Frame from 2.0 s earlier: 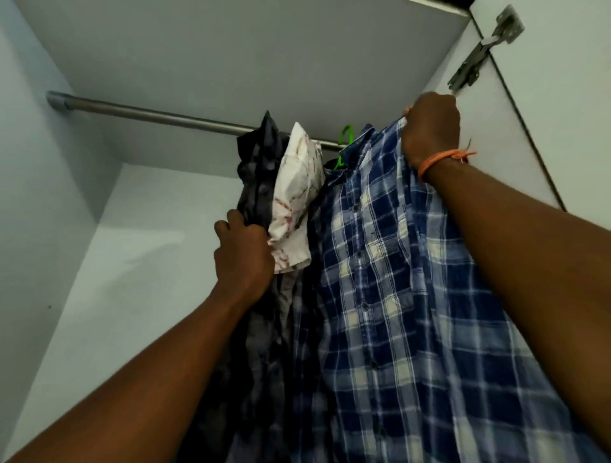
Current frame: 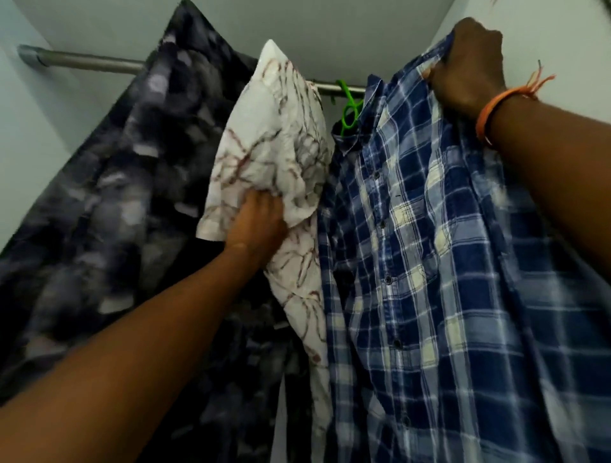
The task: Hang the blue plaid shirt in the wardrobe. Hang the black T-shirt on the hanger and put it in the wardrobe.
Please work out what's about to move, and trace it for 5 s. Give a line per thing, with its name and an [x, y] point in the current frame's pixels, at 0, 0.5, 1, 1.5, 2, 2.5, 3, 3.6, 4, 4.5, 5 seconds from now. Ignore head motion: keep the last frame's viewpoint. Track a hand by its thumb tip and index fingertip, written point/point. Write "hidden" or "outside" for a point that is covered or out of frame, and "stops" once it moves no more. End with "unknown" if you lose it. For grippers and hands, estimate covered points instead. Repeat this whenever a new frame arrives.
blue plaid shirt: [439, 267] [437, 283] [433, 304] [429, 333] [398, 382] [411, 328] outside hidden hidden hidden hidden
bright green hanger: [349, 107] hidden hidden hidden hidden outside hidden hidden hidden hidden hidden
white patterned shirt: [282, 200] [289, 201] [300, 201] [316, 202] [331, 302] [331, 302] [331, 302] hidden hidden hidden hidden
black and grey mottled shirt: [124, 220] [139, 222] [160, 225] [189, 229] [118, 91] [196, 310] [93, 416] hidden hidden hidden hidden

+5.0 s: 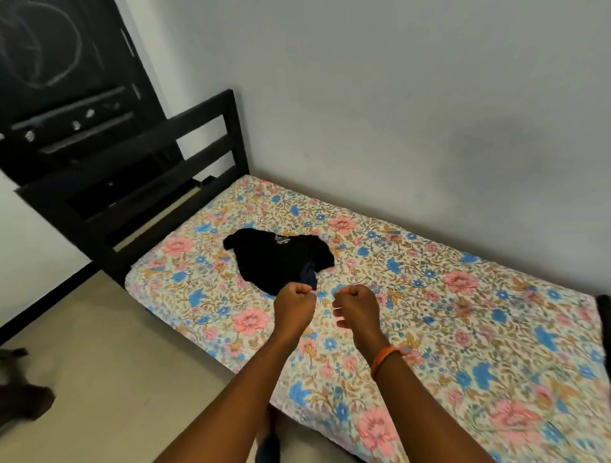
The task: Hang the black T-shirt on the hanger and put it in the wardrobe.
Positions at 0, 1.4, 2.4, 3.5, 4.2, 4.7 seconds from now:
black San Francisco T-shirt: [272, 260] [286, 230] [439, 250] [461, 202] [426, 231] [414, 234]
left hand: [312, 292]/[313, 291] [284, 236]/[289, 216] [460, 196]/[469, 196] [466, 150]/[476, 147] [442, 163]/[442, 163] [451, 180]/[446, 183]
right hand: [338, 293]/[338, 296] [293, 215]/[296, 223] [454, 225]/[442, 238] [542, 188]/[564, 174] [509, 152]/[504, 150] [477, 223]/[486, 234]

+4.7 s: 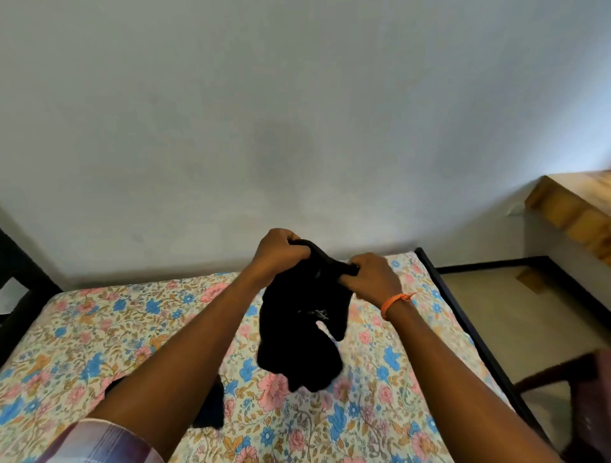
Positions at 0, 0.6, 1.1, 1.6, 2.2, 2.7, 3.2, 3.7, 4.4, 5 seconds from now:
black San Francisco T-shirt: [301, 320] [366, 343] [378, 345] [380, 337] [339, 311] [329, 322] [314, 292] [299, 269] [298, 296] [337, 306]
pale grey-green plastic hanger: hidden [442, 333] [428, 354] [430, 327] [414, 274] [409, 263] [368, 222] [300, 203] [297, 237] [365, 268]
left hand: [305, 252]/[301, 252] [371, 305]/[364, 304] [383, 320]/[379, 317] [381, 309]/[380, 307] [328, 273]/[326, 272] [321, 278]/[319, 279] [311, 226]/[311, 228] [284, 157]/[284, 178] [275, 212]/[283, 205] [339, 219]/[334, 212]
right hand: [342, 277]/[353, 285] [417, 352]/[422, 360] [433, 358]/[442, 356] [438, 332]/[442, 328] [427, 272]/[424, 275] [424, 270]/[419, 275] [379, 223]/[380, 231] [316, 231]/[324, 229] [332, 254]/[329, 250] [342, 242]/[333, 232]

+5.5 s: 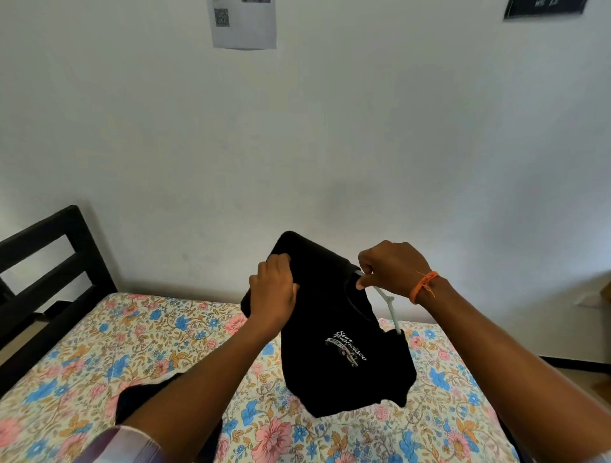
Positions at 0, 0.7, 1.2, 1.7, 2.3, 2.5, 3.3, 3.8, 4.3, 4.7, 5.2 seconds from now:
black San Francisco T-shirt: [334, 339] [321, 358] [321, 365] [334, 343] [332, 345] [332, 338] [384, 340] [421, 340] [440, 347] [413, 342] [430, 348]
pale grey-green plastic hanger: [387, 301] [389, 311] [376, 313] [374, 268] [365, 267] [366, 258] [401, 246] [441, 245] [456, 238] [428, 216] [472, 217]
left hand: [294, 283]/[288, 264] [284, 273]/[279, 263] [319, 296]/[313, 290] [307, 264]/[305, 262] [316, 257]/[327, 252] [329, 256]/[343, 249] [297, 270]/[308, 272] [378, 259]/[386, 248] [433, 242]/[433, 250] [401, 219]/[400, 228] [440, 216]/[431, 228]
right hand: [354, 282]/[371, 272] [358, 295]/[378, 285] [342, 297]/[358, 286] [376, 253]/[388, 238] [355, 270]/[367, 286] [355, 271]/[359, 280] [403, 242]/[404, 225] [440, 242]/[440, 238] [486, 266]/[485, 250] [540, 289]/[546, 310] [566, 286]/[560, 285]

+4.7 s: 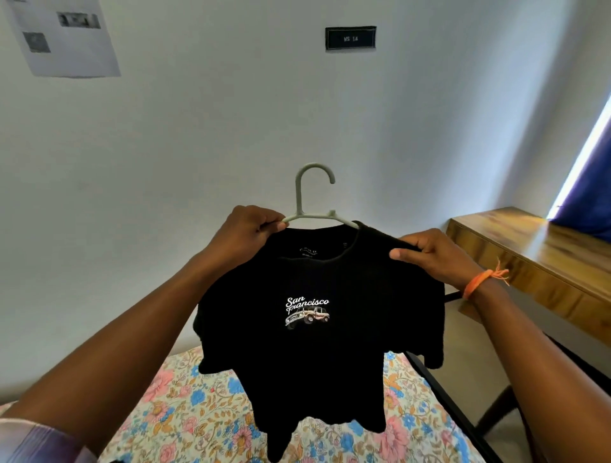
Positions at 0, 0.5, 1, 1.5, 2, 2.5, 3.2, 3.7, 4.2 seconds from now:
black San Francisco T-shirt: [320, 325] [336, 325] [426, 316] [441, 308] [436, 335] [552, 412] hidden hidden hidden
pale grey-green plastic hanger: [304, 216] [340, 209] [434, 197] [496, 183] [501, 206] outside hidden hidden hidden
left hand: [283, 223]/[285, 232] [312, 214]/[309, 225] [394, 206]/[393, 212] [337, 266]/[332, 263] [332, 265]/[312, 237] [548, 261]/[544, 257] unknown
right hand: [390, 251]/[399, 264] [404, 243]/[402, 244] [432, 201]/[444, 199] [493, 187]/[500, 199] [494, 211]/[508, 224] outside unknown

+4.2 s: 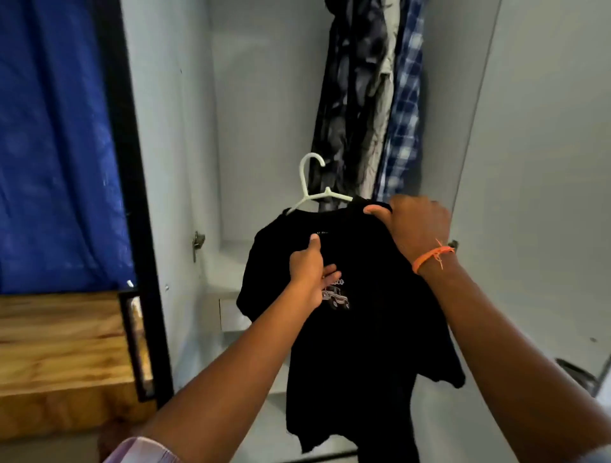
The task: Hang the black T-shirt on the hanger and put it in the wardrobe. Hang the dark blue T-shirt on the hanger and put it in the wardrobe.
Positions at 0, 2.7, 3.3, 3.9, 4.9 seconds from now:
black San Francisco T-shirt: [353, 320] [323, 100] [350, 91] hidden hidden
pale grey-green plastic hanger: [310, 197] outside outside hidden hidden
left hand: [317, 236]/[324, 246] [307, 36]/[314, 37] [267, 88]/[258, 81] unknown
right hand: [366, 205]/[397, 211] [335, 3]/outside [279, 97]/[292, 90] unknown

